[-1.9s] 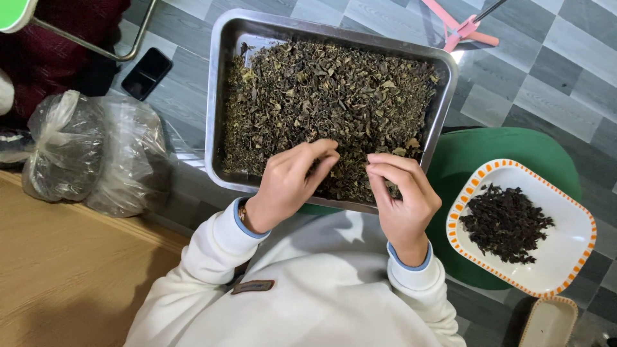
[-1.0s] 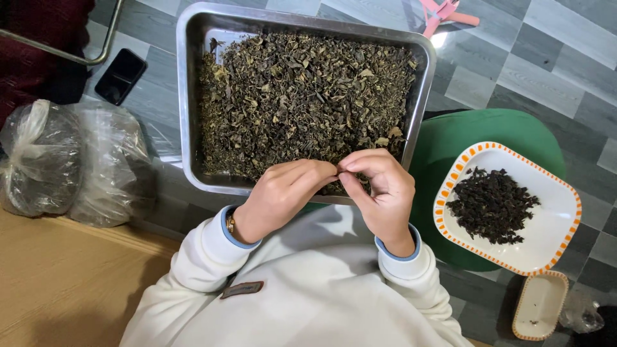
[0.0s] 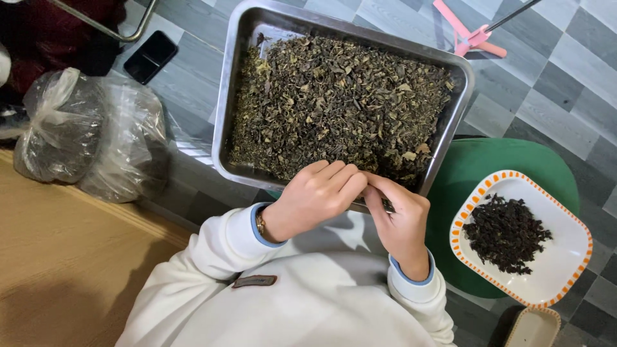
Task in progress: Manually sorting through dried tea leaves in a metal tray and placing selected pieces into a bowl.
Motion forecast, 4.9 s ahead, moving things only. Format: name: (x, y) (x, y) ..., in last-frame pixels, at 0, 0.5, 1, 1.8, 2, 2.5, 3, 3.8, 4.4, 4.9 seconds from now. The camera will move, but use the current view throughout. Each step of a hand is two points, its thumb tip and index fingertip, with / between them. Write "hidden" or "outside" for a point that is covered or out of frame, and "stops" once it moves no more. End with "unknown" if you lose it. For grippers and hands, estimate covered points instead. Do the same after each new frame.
slender dried tea leaf: hidden hidden hidden hidden hidden hidden (300, 131) (327, 143) hidden hidden
left hand: (363, 175)/(351, 182) (359, 186)/(346, 190) (340, 167)/(334, 169) (267, 157)/(252, 143) (279, 151)/(263, 137) (283, 137)/(282, 131) (291, 132)/(298, 126) (310, 141)/(324, 139) (319, 146)/(343, 122) (348, 164)/(368, 134)
right hand: (371, 183)/(361, 176) (358, 199)/(358, 195) (381, 179)/(383, 171) (376, 182)/(374, 180) (375, 183)/(374, 184) (371, 181)/(372, 184) (372, 183)/(372, 186) (370, 183)/(369, 185) (351, 184)/(350, 173) (349, 179)/(345, 179)

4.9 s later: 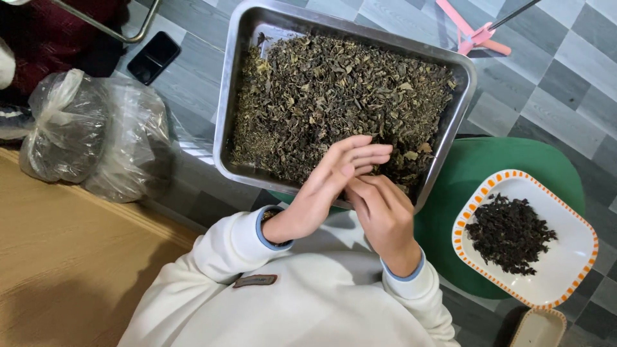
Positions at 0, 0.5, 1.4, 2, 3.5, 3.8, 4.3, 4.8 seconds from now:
curled dark tea leaf: hidden hidden (278, 122) (292, 124) (360, 155) (365, 160) (367, 165) (366, 168)
left hand: (350, 165)/(370, 135) (263, 139)/(248, 121) (281, 132)/(283, 117) (284, 132)/(291, 113) (354, 158)/(356, 148) (363, 165)/(358, 155) (359, 166)/(364, 164) (355, 161)/(363, 160)
right hand: (351, 179)/(347, 180) (511, 235)/(517, 238) (555, 263)/(567, 258) (539, 258)/(549, 251) (364, 157)/(367, 155) (365, 163)/(367, 155) (368, 168)/(370, 162) (366, 171)/(368, 164)

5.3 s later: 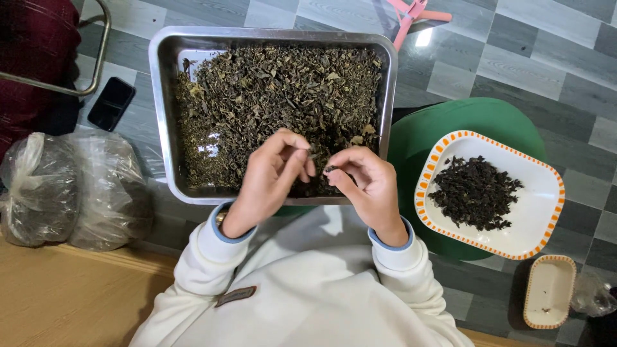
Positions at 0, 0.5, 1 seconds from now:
curled dark tea leaf: (330, 169) (463, 203) (492, 200)
left hand: (301, 152)/(309, 149) (262, 133)/(268, 109) (354, 168)/(363, 150)
right hand: (332, 173)/(332, 165) (465, 202)/(478, 199) (489, 198)/(495, 200)

